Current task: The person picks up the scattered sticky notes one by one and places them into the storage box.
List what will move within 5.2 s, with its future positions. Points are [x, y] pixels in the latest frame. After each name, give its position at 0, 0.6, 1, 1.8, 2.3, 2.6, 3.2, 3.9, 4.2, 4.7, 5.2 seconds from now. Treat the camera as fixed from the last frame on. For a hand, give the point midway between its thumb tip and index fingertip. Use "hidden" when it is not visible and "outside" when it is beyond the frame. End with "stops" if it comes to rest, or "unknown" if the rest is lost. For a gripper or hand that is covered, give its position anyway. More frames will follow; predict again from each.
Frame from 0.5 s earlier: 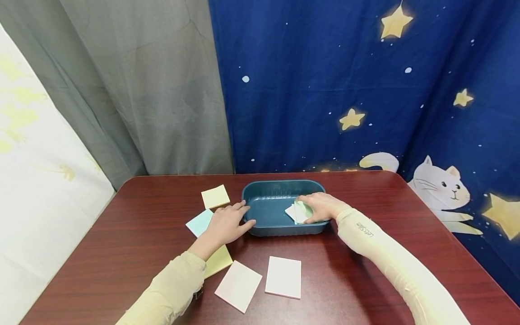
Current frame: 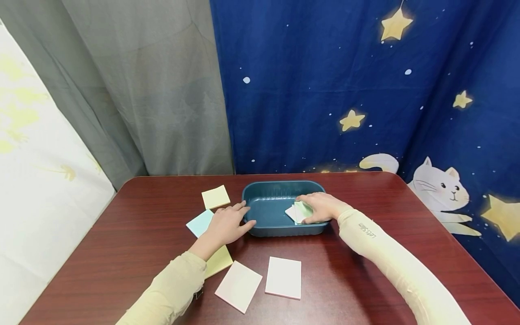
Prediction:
right hand: [295, 211] [296, 207] [296, 206] [290, 221] [281, 241] [276, 253] [270, 273] [269, 286] stops

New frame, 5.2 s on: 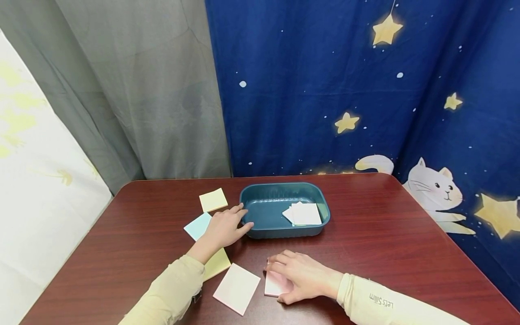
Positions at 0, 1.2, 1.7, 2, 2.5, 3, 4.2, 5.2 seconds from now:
pink sticky note pad: [281, 279] [281, 278] [280, 279] [280, 279] [282, 283] [287, 281] [304, 228] [306, 200]
right hand: [268, 286] [269, 285] [268, 284] [267, 285] [272, 274] [277, 269] [299, 215] [302, 186]

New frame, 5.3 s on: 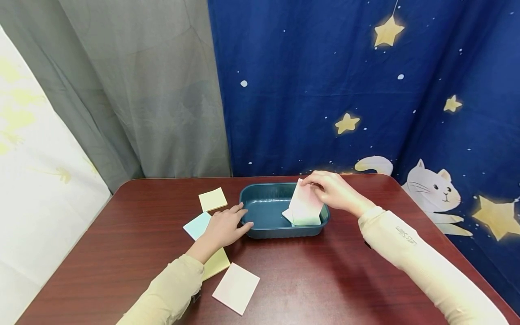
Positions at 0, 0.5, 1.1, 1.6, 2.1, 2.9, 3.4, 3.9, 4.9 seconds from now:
pink sticky note pad: [306, 200] [307, 205] [308, 210] stops
left hand: [245, 218] [245, 218] [245, 218] [245, 218] [245, 218] [245, 219] [244, 217] [245, 242] [241, 289]
right hand: [302, 186] [300, 192] [301, 197] [301, 200] [299, 202] [308, 199] [311, 203] [312, 204] [312, 209]

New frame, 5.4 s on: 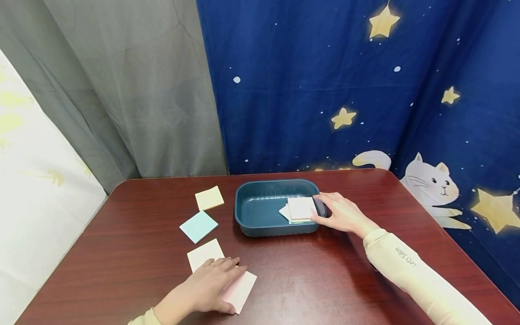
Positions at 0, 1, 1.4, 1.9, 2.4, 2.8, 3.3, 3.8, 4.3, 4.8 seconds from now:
pink sticky note pad: [235, 289] [239, 288] [239, 287] [237, 290] [237, 295] [237, 296] [237, 300] [240, 293] [244, 273] [247, 247]
left hand: [235, 290] [240, 292] [243, 290] [243, 280] [236, 291] [236, 294] [235, 287] [239, 280] [240, 262] [242, 235]

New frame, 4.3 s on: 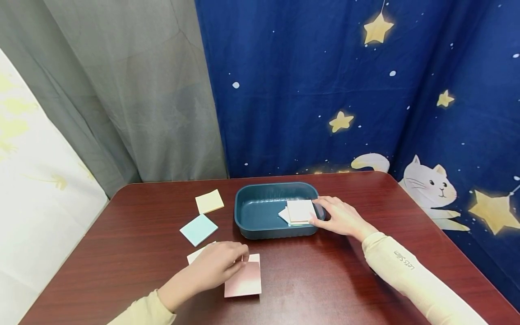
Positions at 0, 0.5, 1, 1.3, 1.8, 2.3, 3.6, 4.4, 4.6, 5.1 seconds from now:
pink sticky note pad: [243, 275] [246, 249] [251, 223] [255, 217] stops
left hand: [239, 264] [241, 237] [246, 210] [251, 204] [253, 202] [254, 202] [256, 209] [254, 212] [249, 214] [233, 229]

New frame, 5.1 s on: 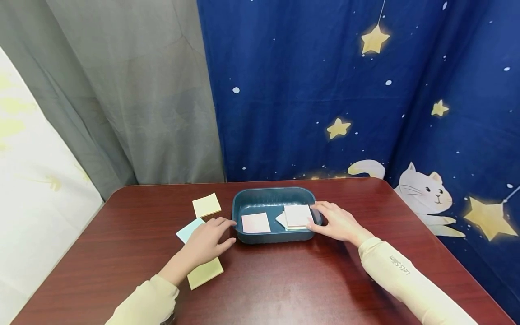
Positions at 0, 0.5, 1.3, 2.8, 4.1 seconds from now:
yellow sticky note pad: [204, 269] [205, 269] [207, 265] [207, 267] [228, 222]
left hand: [230, 233] [218, 256] [207, 269] [204, 265] [223, 223]

